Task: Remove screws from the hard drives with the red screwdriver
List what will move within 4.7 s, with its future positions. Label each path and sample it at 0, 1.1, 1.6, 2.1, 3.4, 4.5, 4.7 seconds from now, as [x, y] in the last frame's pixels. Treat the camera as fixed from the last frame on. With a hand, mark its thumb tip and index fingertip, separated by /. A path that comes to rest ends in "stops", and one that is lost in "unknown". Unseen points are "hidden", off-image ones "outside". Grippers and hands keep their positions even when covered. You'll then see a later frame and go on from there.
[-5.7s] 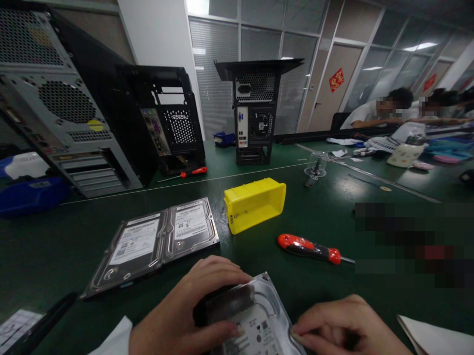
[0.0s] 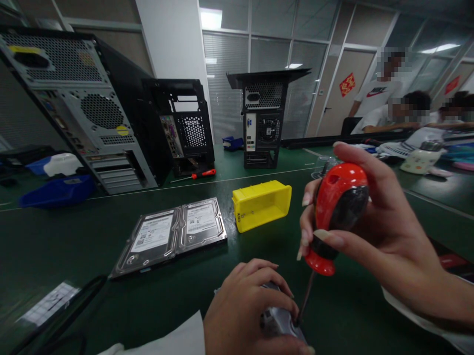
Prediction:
red and black screwdriver: [333, 225] [339, 228] [341, 227] [342, 230] [359, 236] stops
right hand: [319, 233]/[338, 147] [324, 253]/[345, 153] [330, 258]/[354, 155] [327, 262]/[352, 157] [337, 270]/[376, 188] [345, 274]/[379, 175] [347, 268]/[382, 176]

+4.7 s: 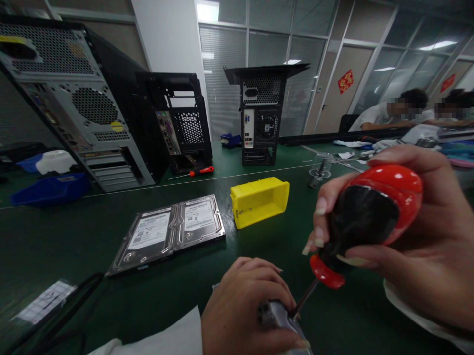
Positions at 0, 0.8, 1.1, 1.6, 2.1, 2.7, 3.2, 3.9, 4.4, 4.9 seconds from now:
red and black screwdriver: [358, 225] [360, 226] [359, 227] [355, 227] [376, 230] [377, 233] [374, 232] [370, 232] [355, 228] [350, 229]
small screw: [292, 315] [296, 317] [295, 317] [293, 318] [293, 321] [291, 322] [291, 322] [289, 322] stops
right hand: [345, 261]/[382, 168] [349, 258]/[381, 164] [346, 262]/[383, 156] [386, 228]/[355, 156] [377, 250]/[394, 181] [396, 237]/[377, 189] unknown

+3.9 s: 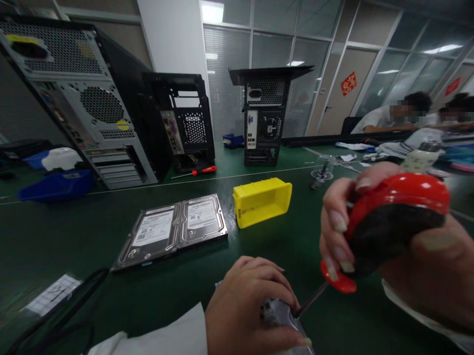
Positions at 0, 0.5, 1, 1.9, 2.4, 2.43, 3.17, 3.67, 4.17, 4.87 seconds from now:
red and black screwdriver: [374, 231] [359, 227] [355, 228] [368, 227] [366, 233] [369, 232] [373, 236] [379, 242] [365, 236] [363, 227]
right hand: [429, 227]/[368, 192] [397, 217]/[352, 189] [393, 203]/[337, 182] unknown

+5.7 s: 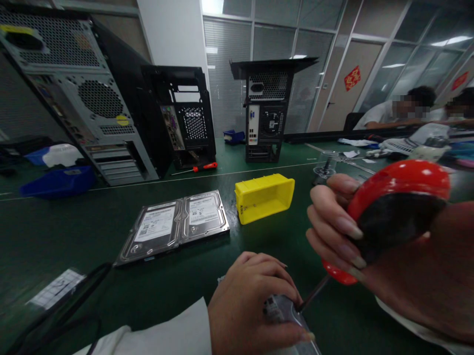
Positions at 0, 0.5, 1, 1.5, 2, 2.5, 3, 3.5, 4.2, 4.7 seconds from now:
red and black screwdriver: [376, 221] [385, 230] [356, 216] [364, 218] [364, 215] [369, 211] [371, 212] [379, 220] stops
silver hard drive: [278, 315] [279, 316] [279, 315] [279, 314] [279, 314] [278, 315] [277, 334] [274, 335] stops
left hand: outside/[305, 316] outside/[308, 319] outside/[305, 319] [320, 353]/[303, 316] outside/[301, 312] outside/[303, 314] [315, 338]/[307, 312] [301, 311]/[305, 311] [304, 332]/[308, 313] [305, 333]/[307, 311]

